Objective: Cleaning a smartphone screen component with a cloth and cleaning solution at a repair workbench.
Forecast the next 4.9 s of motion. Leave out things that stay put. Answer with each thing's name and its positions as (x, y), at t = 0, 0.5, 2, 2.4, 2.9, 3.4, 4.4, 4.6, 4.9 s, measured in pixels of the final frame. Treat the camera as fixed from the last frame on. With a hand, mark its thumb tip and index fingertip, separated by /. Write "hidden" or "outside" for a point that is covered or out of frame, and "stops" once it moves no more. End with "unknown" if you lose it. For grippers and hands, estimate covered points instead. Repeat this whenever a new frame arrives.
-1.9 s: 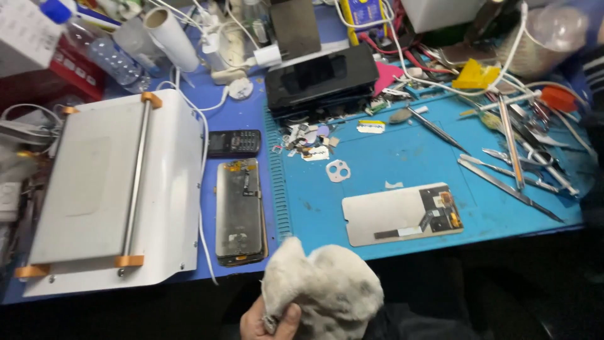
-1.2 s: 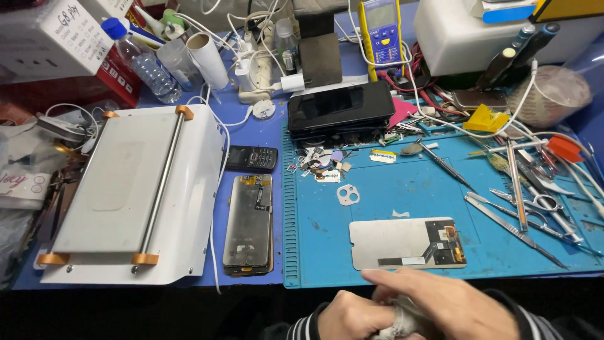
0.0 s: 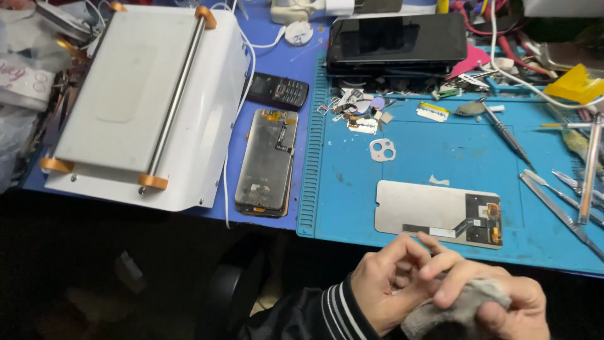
dirty white cleaning cloth: (458, 307) (467, 305) (452, 230) (437, 200) (425, 212) (417, 221) (397, 195) (399, 215) (403, 204)
left hand: (434, 284)/(425, 265) (454, 333)/(446, 314) (428, 254)/(433, 241) (427, 254)/(436, 241) (422, 260)/(428, 250) (424, 262)/(431, 250) (422, 273)/(427, 268) (419, 275)/(427, 268) (423, 270)/(429, 263)
right hand: (488, 303)/(456, 305) (454, 309)/(447, 286) (465, 248)/(448, 222) (445, 230)/(431, 204) (437, 227)/(420, 207) (437, 234)/(418, 213) (415, 220)/(399, 201) (418, 229)/(396, 209) (420, 227)/(399, 203)

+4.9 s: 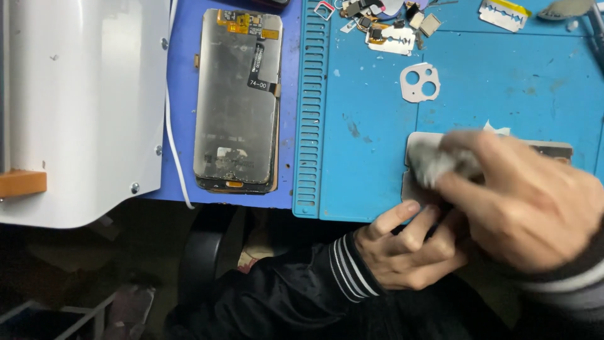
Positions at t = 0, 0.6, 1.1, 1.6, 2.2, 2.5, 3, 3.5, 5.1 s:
dirty white cleaning cloth: (436, 161) (441, 138) (450, 155) (457, 184) (448, 144) (435, 137) (430, 165) (439, 186) hidden
left hand: (450, 251)/(457, 238) (446, 242)/(471, 226) (454, 247)/(474, 235) (454, 246)/(480, 230) (457, 246)/(475, 231) (458, 247)/(472, 234) (456, 256)/(468, 244) (454, 248)/(476, 232) (489, 254)/(519, 241)
right hand: (458, 197)/(431, 160) (468, 186)/(429, 154) (471, 191)/(439, 164) (499, 199)/(461, 172) (469, 186)/(439, 156) (458, 186)/(434, 154) (451, 186)/(423, 157) (483, 198)/(449, 166) unknown

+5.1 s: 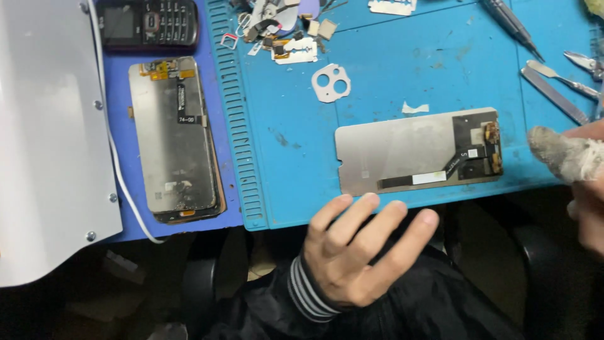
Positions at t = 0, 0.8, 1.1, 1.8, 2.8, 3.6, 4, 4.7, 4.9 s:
dirty white cleaning cloth: hidden (474, 191) (418, 194) (405, 200) (444, 190) (426, 199) (462, 201) (535, 190) (507, 184)
left hand: (416, 231)/(430, 214) (392, 220)/(387, 187) (386, 218)/(392, 191) (382, 223)/(380, 195) (361, 209)/(374, 196) (395, 216)/(406, 198) (402, 213)/(409, 200) (438, 222)/(453, 198) (457, 219)/(478, 191)

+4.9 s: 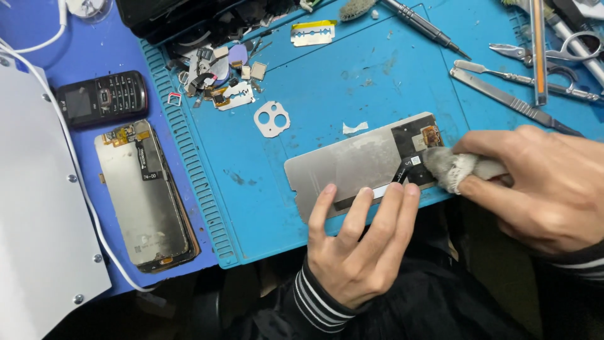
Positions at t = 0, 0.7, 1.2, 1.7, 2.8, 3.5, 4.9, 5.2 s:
dirty white cleaning cloth: (455, 168) (434, 172) (448, 169) (493, 166) (456, 157) (458, 145) (440, 129) (463, 145)
left hand: (399, 218)/(411, 187) (403, 212)/(410, 190) (408, 211)/(409, 198) (416, 209)/(424, 188) (438, 199)/(441, 177) (437, 200)/(441, 176) (433, 200)/(440, 172) (432, 198)/(441, 171)
right hand: (475, 199)/(453, 173) (470, 202)/(442, 175) (489, 209)/(444, 177) (525, 183)/(494, 162) (488, 195)/(453, 160) (485, 174)/(459, 148) (468, 160)/(449, 134) (491, 165)/(460, 136)

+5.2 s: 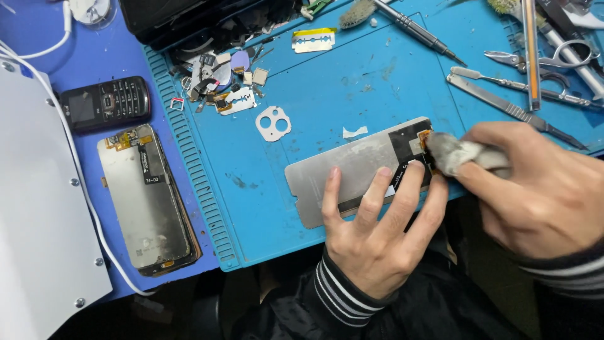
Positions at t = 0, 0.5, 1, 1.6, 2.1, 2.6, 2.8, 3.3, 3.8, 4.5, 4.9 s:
dirty white cleaning cloth: (459, 155) (454, 164) (445, 165) (406, 135) (407, 147) (420, 165) (421, 122) (426, 133) (497, 105) (445, 118) (401, 137)
left hand: (431, 205)/(439, 179) (431, 205)/(437, 181) (432, 207)/(436, 183) (429, 210)/(431, 190) (426, 211)/(428, 194) (428, 211)/(428, 193) (429, 209)/(431, 186) (428, 205)/(436, 180) (429, 206)/(436, 182) (423, 208)/(432, 183) (418, 206)/(424, 184)
right hand: (486, 174)/(456, 147) (469, 181)/(445, 156) (461, 185)/(435, 158) (432, 175)/(416, 151) (433, 181)/(415, 158) (436, 181)/(419, 161) (450, 146)/(432, 121) (477, 156)/(433, 136) (498, 128)/(484, 109) (477, 147)/(433, 131) (441, 154)/(399, 138)

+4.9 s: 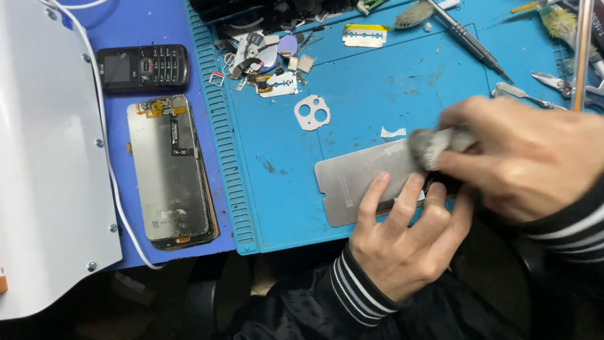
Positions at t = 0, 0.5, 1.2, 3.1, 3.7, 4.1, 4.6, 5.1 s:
dirty white cleaning cloth: (436, 146) (442, 157) (432, 303) (163, 255) (145, 249) (160, 233) (256, 257) (285, 306)
clear round spray bottle: hidden hidden hidden (509, 246) outside outside outside hidden
left hand: (450, 215)/(460, 194) (454, 223)/(459, 201) outside/(406, 332) (94, 286)/(171, 217) (101, 296)/(168, 224) (117, 274)/(142, 204) (207, 253)/(225, 218) (293, 317)/(300, 296)
right hand: (474, 168)/(434, 147) (469, 174)/(433, 156) (441, 301)/(456, 285) (585, 184)/(521, 98) outside/(322, 199) outside outside outside/(298, 296)

